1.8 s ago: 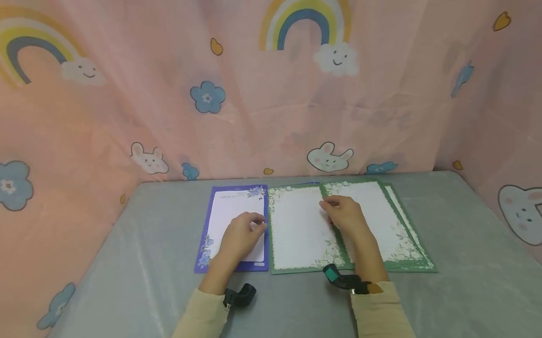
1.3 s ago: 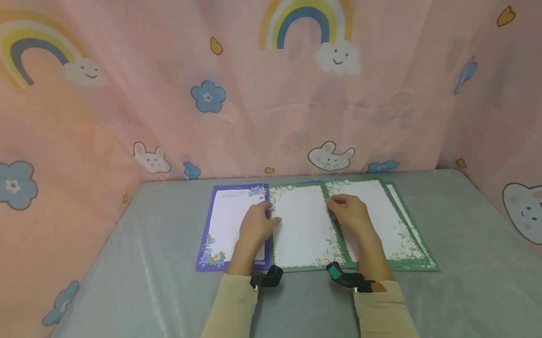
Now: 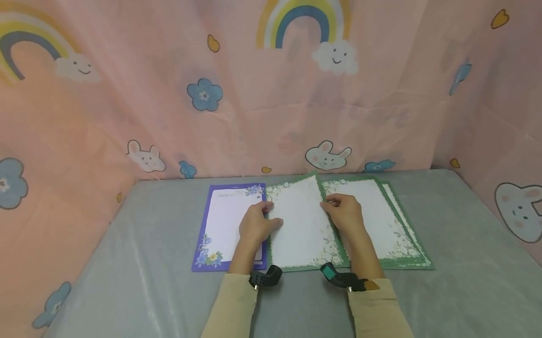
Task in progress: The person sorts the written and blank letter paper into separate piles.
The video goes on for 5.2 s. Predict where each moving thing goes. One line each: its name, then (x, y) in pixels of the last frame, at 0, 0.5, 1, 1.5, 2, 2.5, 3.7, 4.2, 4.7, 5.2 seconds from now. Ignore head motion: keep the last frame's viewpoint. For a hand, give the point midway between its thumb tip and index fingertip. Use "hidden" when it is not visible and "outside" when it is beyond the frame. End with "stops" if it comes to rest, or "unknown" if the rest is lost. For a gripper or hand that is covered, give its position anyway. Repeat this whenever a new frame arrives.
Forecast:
green-bordered letter paper: (302, 223) (301, 217) (301, 213) (299, 198) (322, 198) (338, 209) (370, 214) (368, 219) stops
left hand: (284, 211) (278, 206) (282, 205) (278, 193) (295, 192) (314, 200) (347, 208) (348, 219) (351, 221) (351, 222)
right hand: (330, 200) (332, 195) (335, 192) (339, 176) (355, 172) (372, 188) (400, 192) (397, 198) stops

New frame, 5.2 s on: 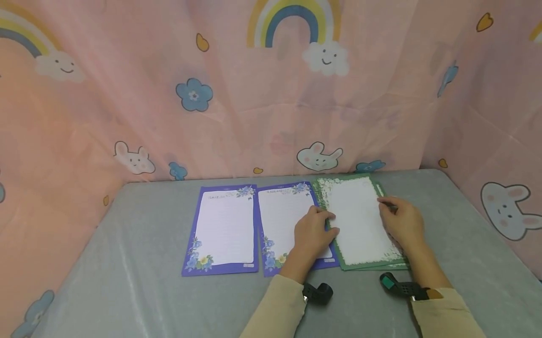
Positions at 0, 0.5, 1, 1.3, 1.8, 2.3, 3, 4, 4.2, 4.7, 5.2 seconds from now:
left hand: (343, 222) (342, 222) (342, 221) (342, 221) (342, 221) (341, 220) (341, 221) (341, 221) (341, 220) (340, 221) (324, 215)
right hand: (387, 200) (386, 201) (386, 201) (386, 201) (386, 201) (386, 201) (386, 201) (387, 203) (387, 203) (385, 206) (361, 201)

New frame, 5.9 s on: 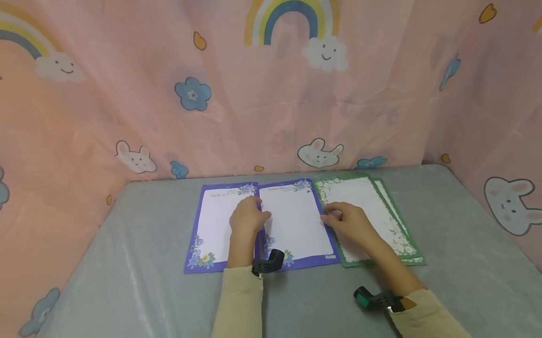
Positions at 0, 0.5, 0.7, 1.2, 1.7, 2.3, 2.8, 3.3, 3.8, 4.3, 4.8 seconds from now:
purple-bordered letter paper: (296, 223) (296, 223) (296, 223) (296, 224) (296, 224) (293, 223) (291, 218) (298, 217) (301, 210) (303, 205) (302, 203)
left hand: (273, 207) (273, 210) (273, 211) (272, 205) (277, 202) (273, 202) (274, 202) (274, 202) (276, 197) (276, 190) (274, 191)
right hand: (330, 212) (327, 213) (325, 212) (324, 212) (320, 213) (322, 210) (322, 209) (323, 209) (329, 201) (333, 197) (335, 190)

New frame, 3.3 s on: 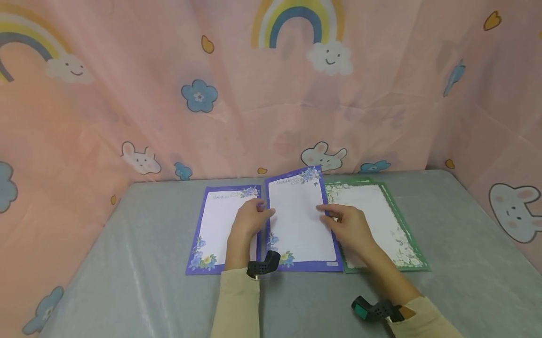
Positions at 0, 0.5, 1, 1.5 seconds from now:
purple-bordered letter paper: (301, 220) (304, 213) (306, 208) (305, 206)
left hand: (277, 205) (278, 200) (279, 192) (277, 194)
right hand: (326, 213) (332, 205) (336, 200) (338, 193)

